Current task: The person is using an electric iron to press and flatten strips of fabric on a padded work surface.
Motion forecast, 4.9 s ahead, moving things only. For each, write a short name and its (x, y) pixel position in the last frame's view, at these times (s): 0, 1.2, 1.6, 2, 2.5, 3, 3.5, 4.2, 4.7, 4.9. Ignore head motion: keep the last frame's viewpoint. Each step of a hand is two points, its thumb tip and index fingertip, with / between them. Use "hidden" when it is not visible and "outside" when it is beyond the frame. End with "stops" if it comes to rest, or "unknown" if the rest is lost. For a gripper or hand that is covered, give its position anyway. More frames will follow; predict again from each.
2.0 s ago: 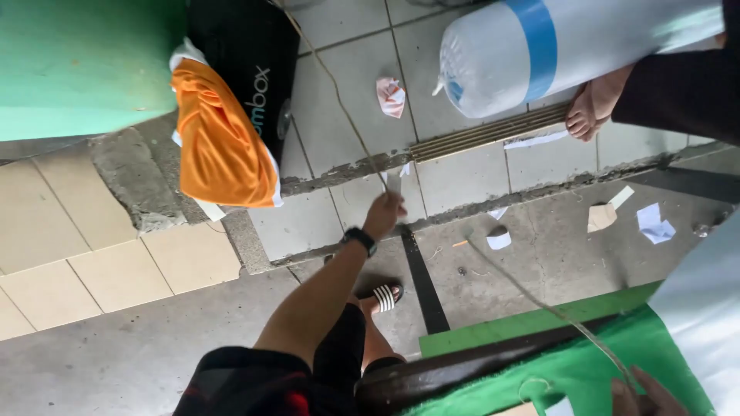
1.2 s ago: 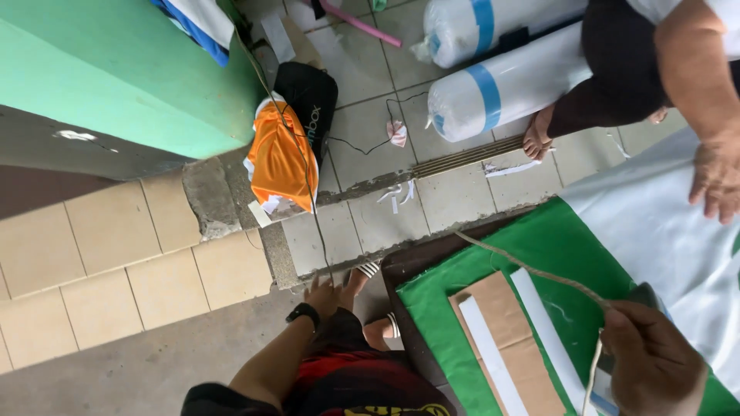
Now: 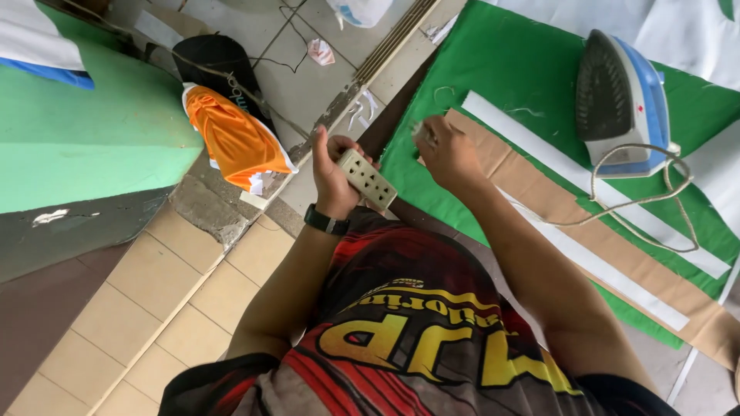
blue and white electric iron: (622, 104) (622, 104) (622, 104) (608, 105) (662, 145) (702, 279) (662, 339) (696, 401) outside outside
cream power strip: (367, 179) (393, 171) (384, 169) (390, 186) (397, 185) (389, 191) stops
left hand: (320, 128)/(352, 150) (378, 113)/(394, 138) (381, 132)/(377, 147) (382, 149)/(377, 152) (394, 151)/(381, 139) (572, 259)/(580, 242) (632, 358)/(661, 348) outside/(700, 412) (599, 351)/(613, 314) (538, 338)/(533, 304)
right hand: (417, 141)/(424, 129) (406, 175)/(415, 156) (727, 136)/(716, 131) (643, 107)/(654, 107) (655, 164)/(665, 154) (723, 296)/(704, 296) (656, 364)/(648, 361) outside outside outside

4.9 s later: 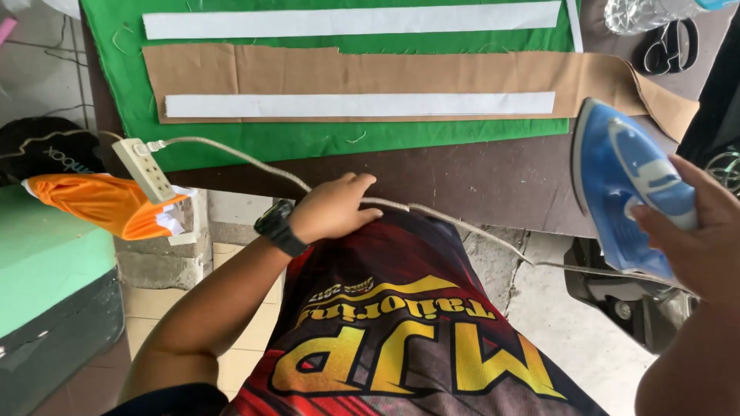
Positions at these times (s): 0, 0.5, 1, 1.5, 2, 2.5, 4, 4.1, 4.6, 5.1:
blue and white electric iron: (634, 191) (535, 194) (540, 195) (543, 161) (512, 114) (502, 107) (465, 101) (464, 100) (477, 103) (437, 99)
left hand: (383, 216)/(374, 184) (416, 160)/(419, 121) (431, 158)/(431, 108) (433, 160)/(431, 108) (429, 163)/(430, 108) (430, 163)/(431, 109) (400, 137)/(397, 113) (398, 138)/(397, 113) (396, 139)/(397, 111) (357, 131)/(347, 101)
right hand: (637, 210)/(664, 158) (543, 209)/(548, 166) (541, 215)/(550, 175) (555, 178)/(565, 135) (526, 134)/(533, 95) (515, 127)/(523, 88) (445, 127)/(458, 91) (444, 128)/(456, 90) (462, 131)/(475, 95) (422, 129)/(439, 94)

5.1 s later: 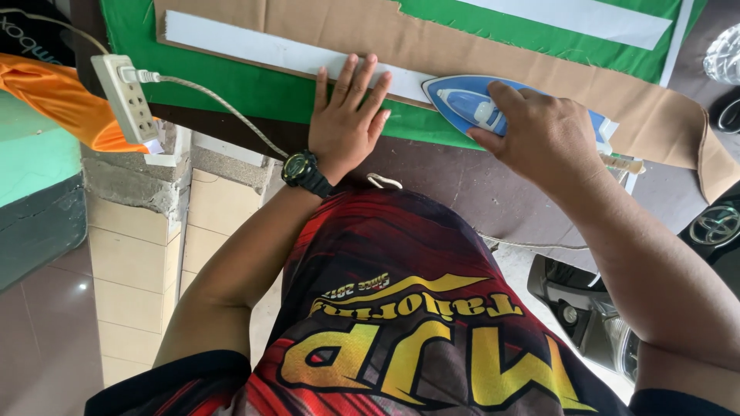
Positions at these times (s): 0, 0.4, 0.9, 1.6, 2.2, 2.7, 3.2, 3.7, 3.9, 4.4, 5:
blue and white electric iron: (506, 113) (503, 111) (491, 105) (517, 117) (449, 101) (422, 85) (378, 68) (328, 59) (311, 56) (255, 47) (209, 34)
left hand: (392, 109)/(392, 73) (390, 113)/(387, 70) (387, 115)/(386, 70) (367, 107)/(356, 62) (326, 72)/(275, 33) (299, 57)/(232, 22) (266, 57)/(213, 19) (239, 72)/(212, 33) (230, 70)/(205, 34) (205, 75)/(181, 42) (181, 81)/(164, 61)
right hand: (470, 132)/(500, 97) (464, 130)/(491, 92) (445, 119)/(467, 83) (465, 135)/(490, 98) (417, 115)/(439, 74) (387, 104)/(411, 64) (335, 92)/(358, 58) (292, 84)/(314, 41) (279, 81)/(301, 36) (223, 67)/(247, 25) (177, 51)/(203, 11)

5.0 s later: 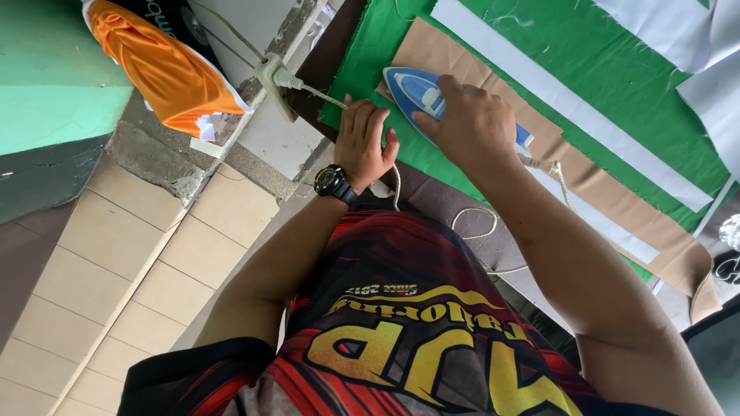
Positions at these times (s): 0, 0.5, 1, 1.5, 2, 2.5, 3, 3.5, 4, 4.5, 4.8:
blue and white electric iron: (449, 111) (440, 106) (442, 116) (442, 121) (450, 124) (432, 103) (518, 159) (549, 181) (620, 229) (639, 251) (617, 234)
left hand: (390, 129)/(387, 111) (377, 131)/(386, 118) (379, 133)/(388, 119) (382, 133)/(390, 121) (376, 129)/(387, 118) (376, 132)/(388, 114) (405, 125)/(421, 96) (457, 132)/(426, 86) (459, 127)/(424, 86) (447, 117)/(413, 80) (430, 100)/(398, 71)
right hand: (416, 114)/(447, 93) (410, 110)/(441, 87) (406, 101)/(441, 77) (403, 104)/(442, 77) (419, 112)/(456, 86) (398, 103)/(430, 78) (485, 159)/(513, 140) (517, 181)/(545, 167) (593, 235)/(609, 210) (619, 255)/(639, 227) (589, 236)/(612, 210)

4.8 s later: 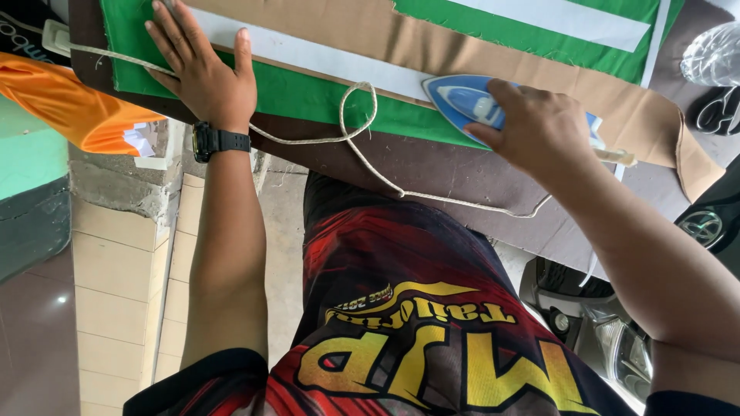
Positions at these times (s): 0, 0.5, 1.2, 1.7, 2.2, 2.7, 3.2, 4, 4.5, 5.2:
blue and white electric iron: (503, 116) (501, 119) (412, 85) (345, 63) (285, 47) (228, 23) (231, 38) (233, 38) (335, 60) (504, 115)
left hand: (244, 28)/(174, 3) (192, 16)/(140, 3) (172, 26)/(138, 7) (160, 59)/(131, 17) (130, 57)/(134, 45) (162, 54)/(148, 29) (170, 60)/(153, 35) (162, 63)/(141, 38) (190, 31)/(173, 4) (269, 30)/(200, 3)
right hand: (466, 128)/(494, 87) (467, 132)/(493, 97) (381, 101)/(405, 63) (316, 85)/(342, 49) (256, 69)/(281, 27) (189, 36)/(206, 3) (173, 34)/(200, 9) (178, 36)/(198, 14) (303, 69)/(332, 35) (472, 124)/(506, 87)

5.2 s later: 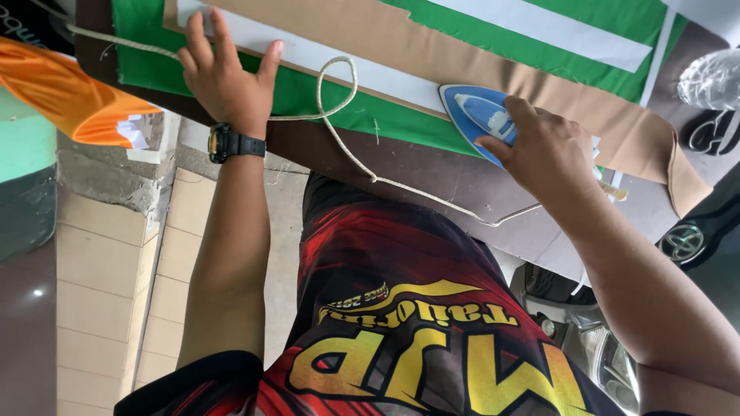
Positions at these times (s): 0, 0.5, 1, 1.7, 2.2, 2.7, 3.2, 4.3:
blue and white electric iron: (509, 133) (575, 153) (569, 151) (551, 148) (625, 163) (644, 174) (585, 150) (608, 161)
left hand: (280, 38)/(214, 9) (252, 27)/(217, 9) (211, 23)/(172, 20) (181, 18)/(169, 22) (177, 23)/(176, 28) (170, 20)/(169, 26) (169, 22)/(168, 25) (172, 22)/(162, 25)
right hand: (478, 140)/(512, 106) (549, 164)/(579, 126) (540, 163)/(566, 126) (512, 159)/(540, 131) (603, 173)/(631, 135) (626, 181)/(653, 145) (542, 162)/(569, 127) (587, 173)/(613, 131)

